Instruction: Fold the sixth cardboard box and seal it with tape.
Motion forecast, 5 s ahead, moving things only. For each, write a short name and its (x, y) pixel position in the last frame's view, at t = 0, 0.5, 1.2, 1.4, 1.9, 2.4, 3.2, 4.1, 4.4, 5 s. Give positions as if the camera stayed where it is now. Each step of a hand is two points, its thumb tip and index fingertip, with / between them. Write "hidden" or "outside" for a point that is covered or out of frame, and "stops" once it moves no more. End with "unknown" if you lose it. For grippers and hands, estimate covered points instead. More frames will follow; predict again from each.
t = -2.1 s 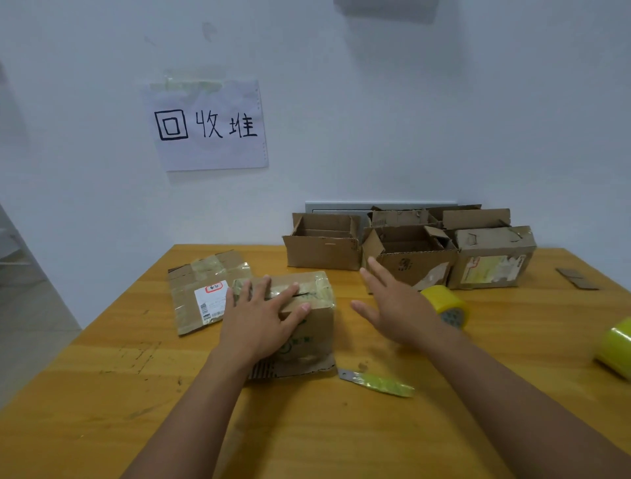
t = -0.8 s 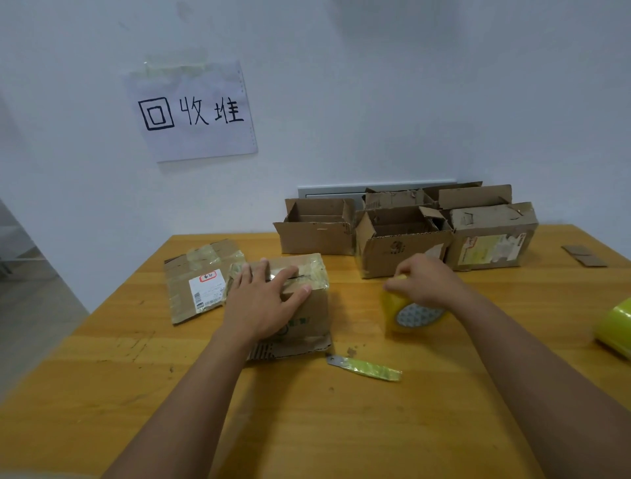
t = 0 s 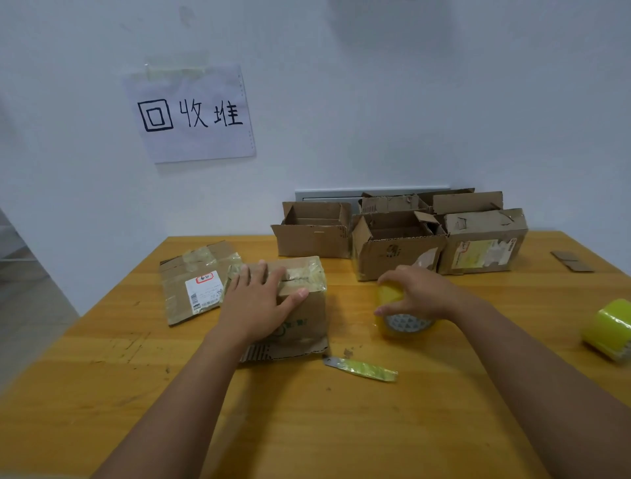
small cardboard box with green print: (282, 307) (282, 310) (298, 305) (322, 306) (327, 306) (329, 304) (329, 304) (328, 305) stops
large yellow roll of packing tape: (405, 308) (383, 295) (398, 241) (378, 226) (340, 221) (356, 242) (347, 248) (344, 251) (343, 251) (329, 250)
left hand: (304, 289)/(287, 270) (286, 293)/(273, 271) (288, 276)/(288, 267) (296, 256)/(307, 268) (297, 256)/(301, 273) (294, 251)/(299, 267) (271, 266)/(278, 277) (272, 285)/(276, 272) (281, 277)/(284, 256) (289, 286)/(290, 285)
right hand: (373, 310)/(375, 280) (349, 302)/(352, 266) (370, 240)/(368, 204) (354, 218)/(354, 184) (324, 209)/(327, 183) (346, 236)/(345, 201) (359, 254)/(369, 220) (353, 264)/(365, 227) (349, 266)/(366, 225) (341, 257)/(356, 213)

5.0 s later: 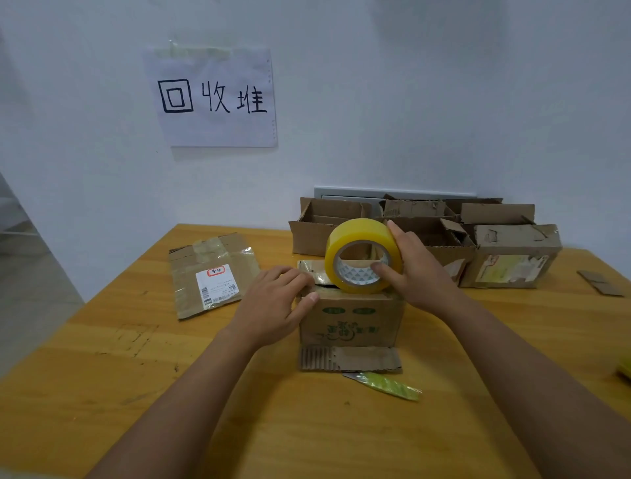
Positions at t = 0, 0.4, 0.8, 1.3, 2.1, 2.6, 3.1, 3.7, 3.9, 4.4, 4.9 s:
large yellow roll of packing tape: (362, 256) (361, 256) (386, 257) (382, 258) (400, 254) (391, 255) (421, 253) (417, 255) (409, 253) (446, 257) (441, 286)
left hand: (314, 291)/(312, 288) (317, 294)/(316, 283) (320, 295)/(318, 288) (343, 302)/(337, 283) (360, 311)/(351, 276) (378, 310)/(352, 284) (376, 309)/(370, 273) (389, 311)/(383, 282) (391, 312)/(386, 285) (393, 309)/(399, 272) (409, 309)/(399, 270)
right hand: (371, 263)/(389, 217) (371, 264)/(383, 212) (401, 258)/(403, 219) (387, 272)/(405, 243) (415, 253)/(422, 212) (396, 269)/(404, 260) (436, 256)/(443, 254) (411, 272)/(433, 245) (409, 269)/(423, 249) (458, 264)/(463, 250) (427, 303)/(430, 304)

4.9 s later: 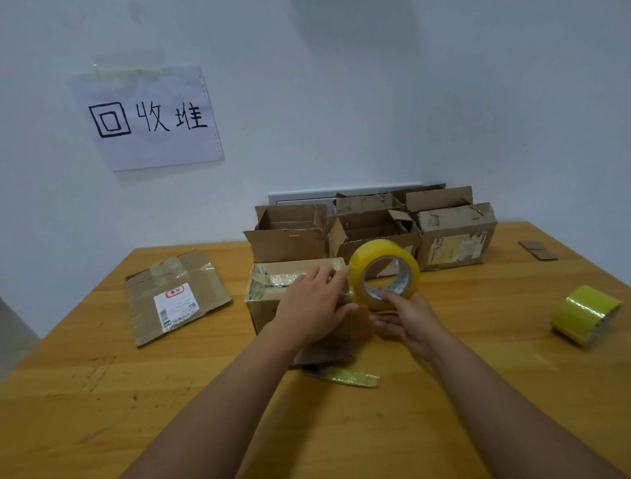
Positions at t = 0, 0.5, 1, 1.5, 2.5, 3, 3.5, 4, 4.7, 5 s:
small cardboard box with green print: (301, 311) (300, 307) (302, 307) (290, 306) (286, 308) stops
large yellow roll of packing tape: (384, 275) (406, 270) (466, 299) (468, 298) (451, 291) stops
knife blade with yellow taped handle: (342, 375) (342, 375) (342, 375) (342, 375) (344, 380) (391, 289) (369, 286) (369, 294) (361, 302) (362, 304)
left hand: (357, 301)/(346, 265) (357, 301)/(354, 263) (354, 299)/(355, 265) (340, 297)/(342, 266) (341, 301)/(340, 264) (341, 300)/(339, 264) (340, 298)/(333, 261) (341, 299)/(335, 263) (341, 300)/(337, 268) (342, 300)/(337, 270)
right hand: (377, 293)/(382, 293) (403, 282)/(410, 272) (464, 300)/(475, 266) (465, 301)/(478, 293) (343, 386)/(342, 370) (385, 290)/(385, 287) (366, 282)/(360, 262) (364, 293)/(356, 267) (358, 303)/(355, 290) (358, 305)/(356, 290)

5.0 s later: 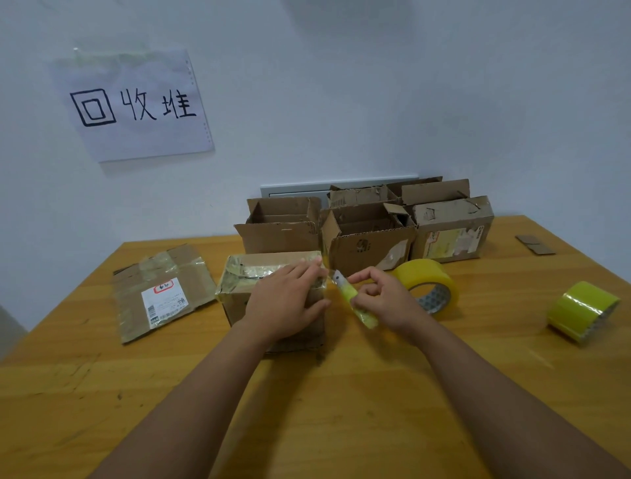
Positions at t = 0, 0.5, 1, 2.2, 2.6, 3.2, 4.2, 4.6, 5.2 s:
small cardboard box with green print: (273, 300) (273, 300) (272, 301) (271, 301) (260, 303) (260, 304) (262, 286) (266, 279) (266, 280)
knife blade with yellow taped handle: (354, 299) (354, 315) (362, 377) stops
left hand: (333, 296)/(329, 265) (330, 298)/(328, 268) (330, 290)/(327, 266) (327, 302)/(334, 265) (313, 308)/(321, 269) (315, 305)/(322, 268) (296, 304)/(305, 273) (261, 330)/(284, 284) (272, 288)/(269, 278)
right hand: (350, 301)/(348, 285) (352, 315)/(340, 303) (364, 375)/(349, 366) (355, 271)/(352, 274) (344, 295)/(347, 297) (328, 330)/(339, 321) (316, 271)/(301, 252) (287, 267)/(283, 263) (277, 280)/(277, 270)

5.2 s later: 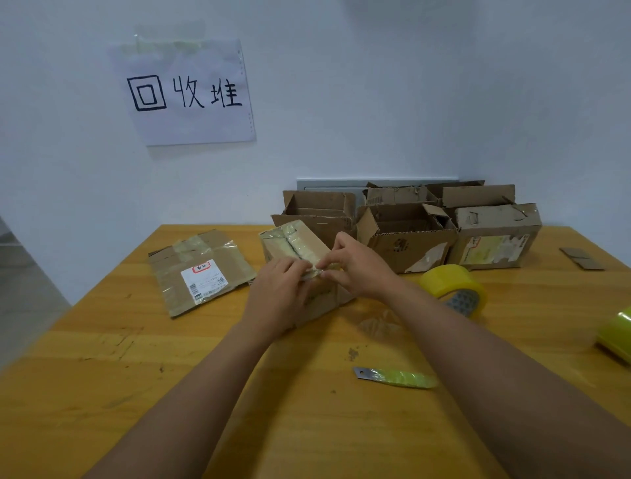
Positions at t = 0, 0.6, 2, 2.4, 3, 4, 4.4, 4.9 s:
large yellow roll of packing tape: (453, 292) (453, 292) (459, 302) (463, 304) (461, 294) (387, 261) (382, 264) (382, 265)
left hand: (311, 280)/(309, 270) (295, 275)/(301, 271) (366, 321)/(366, 311) (366, 322)/(369, 318) (348, 303)/(351, 304) (278, 258)/(279, 266) (280, 260)/(271, 252) (284, 262)/(275, 257)
right hand: (317, 273)/(316, 263) (311, 275)/(315, 264) (419, 282)/(438, 278) (426, 286)/(445, 293) (424, 267)/(442, 270) (360, 251)/(387, 249) (351, 246)/(375, 245) (347, 250)/(375, 247)

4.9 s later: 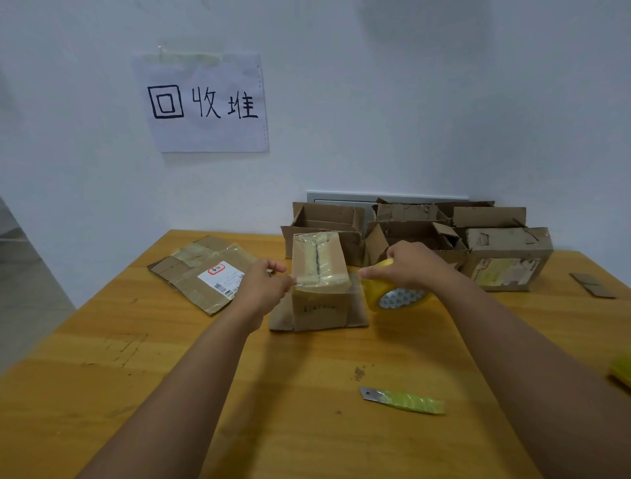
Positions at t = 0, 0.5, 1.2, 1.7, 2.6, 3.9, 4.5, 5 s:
large yellow roll of packing tape: (393, 284) (394, 297) (394, 277) (394, 297) (380, 325) (456, 330) (470, 332) (467, 334)
left hand: (294, 276)/(285, 270) (316, 288)/(317, 277) (325, 315)/(331, 279) (336, 303)/(336, 277) (332, 308)/(337, 286) (337, 306)/(337, 284) (324, 312)/(335, 287) (326, 304)/(336, 285)
right hand: (358, 267)/(386, 265) (358, 278)/(383, 279) (359, 260)/(383, 249) (362, 277)/(388, 286) (389, 331)/(379, 293) (474, 336)/(493, 310) (489, 343)/(525, 320) (398, 405)/(401, 395)

